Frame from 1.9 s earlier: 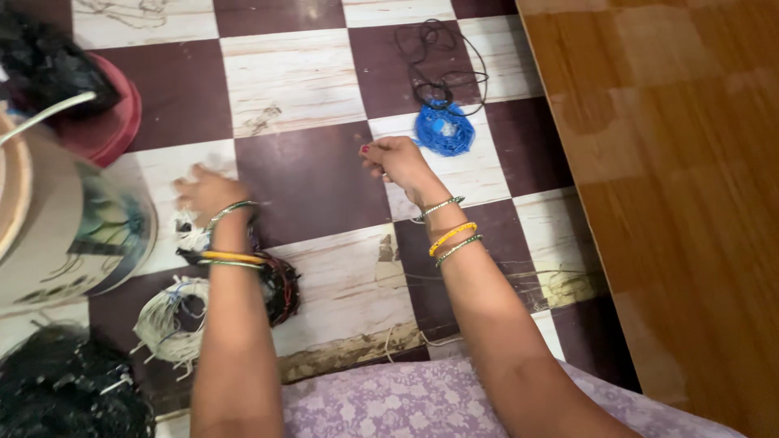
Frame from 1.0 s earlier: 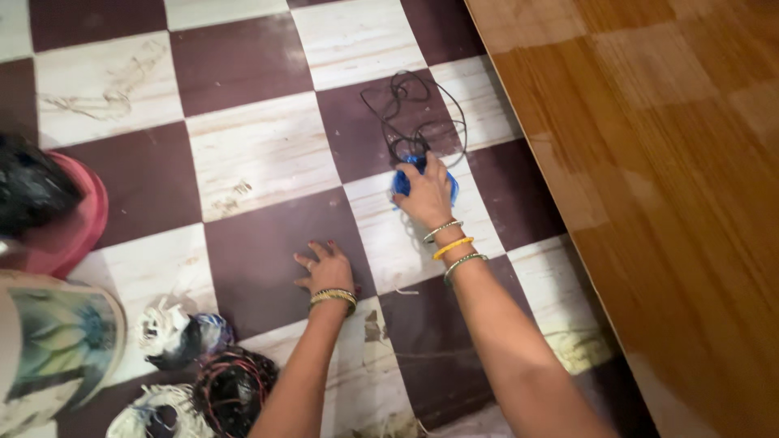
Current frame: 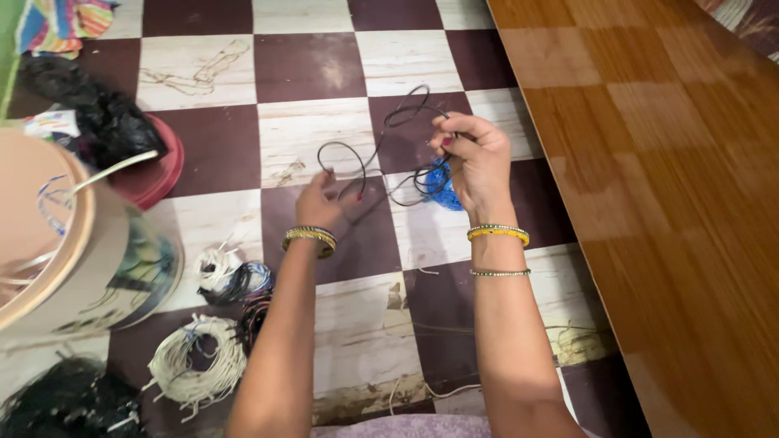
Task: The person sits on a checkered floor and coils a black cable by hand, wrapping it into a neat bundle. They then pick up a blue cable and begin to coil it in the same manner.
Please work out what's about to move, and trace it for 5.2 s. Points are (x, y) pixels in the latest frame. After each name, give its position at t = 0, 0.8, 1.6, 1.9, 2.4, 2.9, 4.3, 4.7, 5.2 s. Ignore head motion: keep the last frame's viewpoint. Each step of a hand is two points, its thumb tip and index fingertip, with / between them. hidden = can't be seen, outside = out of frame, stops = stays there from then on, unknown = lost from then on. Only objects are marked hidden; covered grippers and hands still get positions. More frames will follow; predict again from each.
thin black cable: (396, 146) (327, 173) (375, 218) (374, 221) (383, 235) (383, 200) (395, 197) (378, 194) (384, 196)
left hand: (357, 198)/(329, 171) (99, 124)/(117, 120) (367, 182)/(372, 189) (393, 222)/(392, 251) (366, 236)/(374, 222) (354, 183)/(363, 183) (374, 177)/(368, 176) (355, 155)/(355, 160) (373, 164)/(386, 155)
right hand: (445, 141)/(448, 126) (468, 164)/(469, 165) (404, 169)/(406, 186) (410, 184)/(410, 186) (387, 236)/(389, 204) (403, 169)/(400, 162) (430, 133)/(420, 143) (413, 160)/(408, 162) (401, 156)/(412, 165)

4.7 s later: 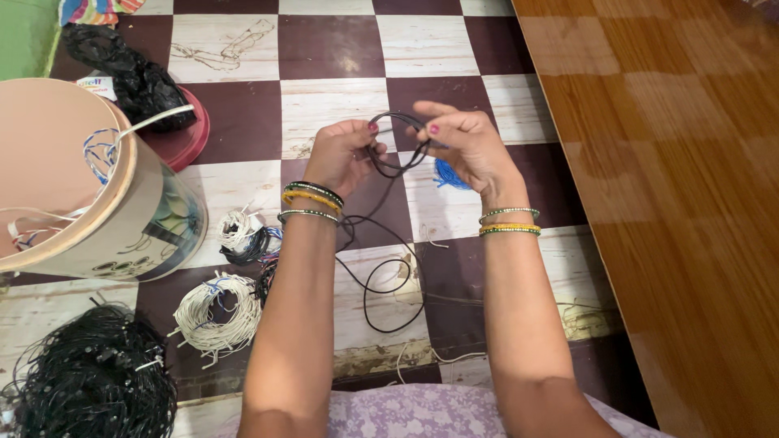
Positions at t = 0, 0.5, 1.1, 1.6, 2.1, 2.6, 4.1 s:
thin black cable: (397, 158) (401, 161) (398, 152) (360, 141) (324, 142) (343, 138) (305, 133)
left hand: (375, 126)/(375, 131) (392, 133)/(404, 126) (375, 118)/(387, 113) (327, 120)/(336, 117) (245, 107)/(252, 119) (307, 84)/(308, 92) (130, 63)/(144, 82)
right hand: (430, 128)/(425, 131) (418, 129)/(429, 137) (433, 110)/(405, 118) (449, 99)/(456, 72) (584, 66)/(590, 63) (498, 119)/(547, 81) (511, 85)/(498, 92)

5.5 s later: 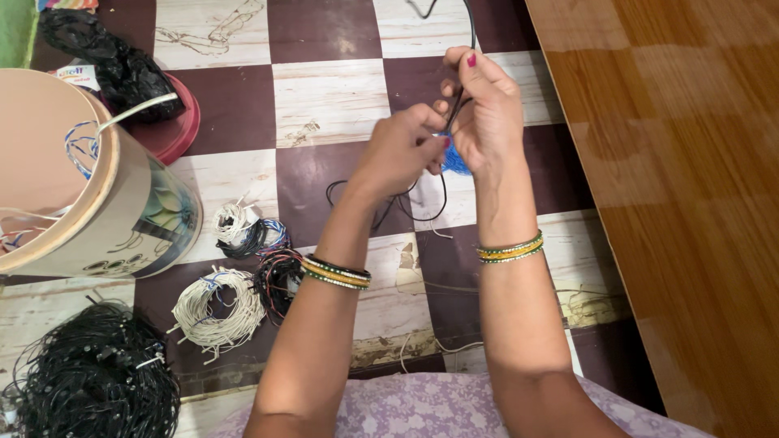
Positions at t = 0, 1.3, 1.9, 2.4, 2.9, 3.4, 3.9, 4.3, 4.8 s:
thin black cable: (446, 128) (401, 141) (380, 129) (377, 130) (361, 140) (395, 131) (406, 130) (396, 103) (346, 86)
left hand: (446, 140)/(443, 132) (387, 90)/(391, 105) (323, 40)/(339, 13) (318, 27)/(318, 0) (342, 83)/(349, 0) (386, 140)/(417, 88) (386, 167)/(445, 103) (379, 109)/(421, 76) (316, 67)/(344, 17)
right hand: (469, 54)/(453, 56) (470, 68)/(458, 78) (441, 102)/(428, 88) (401, 149)/(388, 134) (410, 154)/(393, 138) (432, 94)/(442, 83) (438, 66)/(444, 66) (418, 89)/(406, 82) (393, 147)/(384, 140)

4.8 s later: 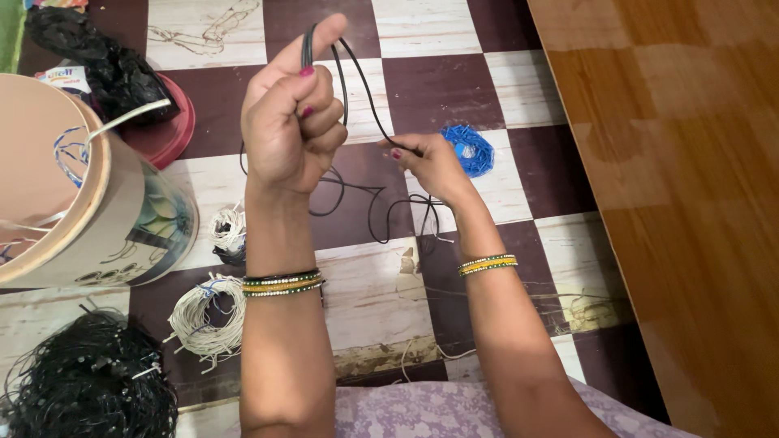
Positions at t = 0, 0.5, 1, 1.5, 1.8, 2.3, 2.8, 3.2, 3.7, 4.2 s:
thin black cable: (341, 91) (397, 109) (405, 115) (414, 120) (389, 101) (327, 85) (361, 115) (393, 140) (395, 111) (318, 60)
left hand: (308, 75)/(337, 21) (379, 93)/(405, 103) (391, 96)/(409, 119) (402, 108)/(427, 120) (380, 95)/(407, 77) (318, 57)/(326, 27) (361, 98)/(379, 78) (397, 141)/(426, 139) (363, 105)/(415, 89) (282, 34)/outside
right hand: (391, 152)/(381, 144) (413, 90)/(409, 57) (432, 81)/(417, 88) (441, 66)/(426, 83) (417, 86)/(409, 77) (372, 147)/(346, 120) (394, 148)/(390, 134) (425, 94)/(432, 81) (419, 85)/(406, 71) (381, 145)/(366, 133)

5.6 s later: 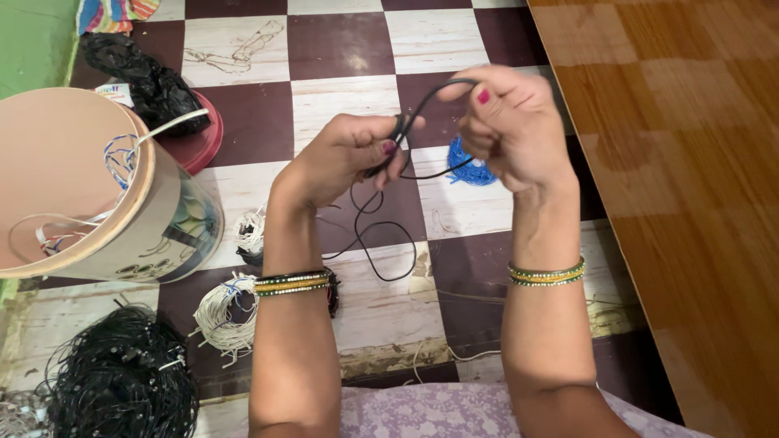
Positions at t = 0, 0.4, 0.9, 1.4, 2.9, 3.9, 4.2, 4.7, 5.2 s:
thin black cable: (404, 140) (420, 135) (393, 130) (402, 157) (418, 119) (413, 120) stops
left hand: (387, 148)/(414, 130) (394, 134)/(445, 135) (348, 95)/(385, 108) (382, 118)/(393, 149) (383, 108)/(391, 104) (399, 137)/(391, 83) (406, 126)/(400, 82) (400, 122)/(406, 111) (373, 103)/(367, 105)
right hand: (476, 85)/(450, 90) (460, 81)/(445, 98) (447, 106)/(405, 107) (424, 141)/(404, 142) (444, 106)/(440, 107) (428, 99)/(425, 109) (422, 106)/(418, 116) (428, 107)/(421, 115) (429, 107)/(418, 114)

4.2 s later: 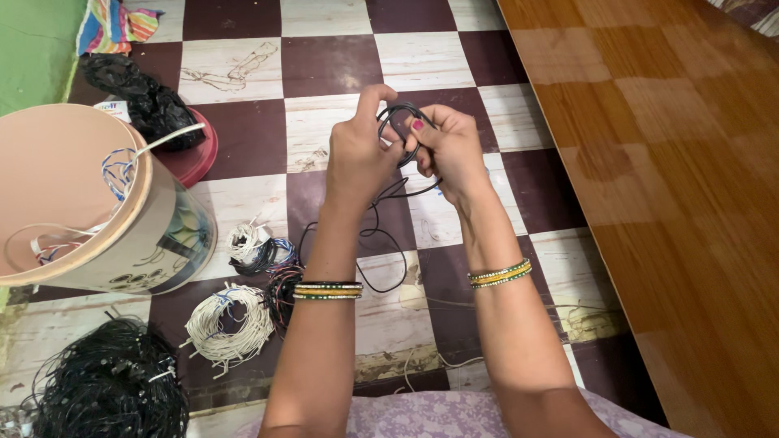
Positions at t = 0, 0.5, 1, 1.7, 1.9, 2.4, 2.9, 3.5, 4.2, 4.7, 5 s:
thin black cable: (404, 135) (405, 136) (403, 135) (412, 131) (413, 132) (417, 133) (375, 115) (331, 93) (398, 159) (455, 129) (434, 46)
left hand: (399, 137)/(393, 94) (394, 132)/(399, 122) (367, 115)/(361, 116) (391, 127)/(389, 126) (403, 126)/(409, 131) (393, 124)/(404, 141) (341, 93)/(361, 110) (299, 80)/(330, 57) (405, 139)/(409, 170) (441, 107)/(459, 138) (419, 24)/(418, 56)
right hand: (414, 118)/(410, 127) (420, 118)/(413, 126) (421, 118)/(411, 125) (428, 115)/(418, 121) (433, 114)/(422, 122) (434, 113)/(426, 124) (431, 124)/(421, 119) (390, 149)/(380, 143) (433, 132)/(439, 129) (488, 131)/(480, 143) (512, 175)/(507, 186)

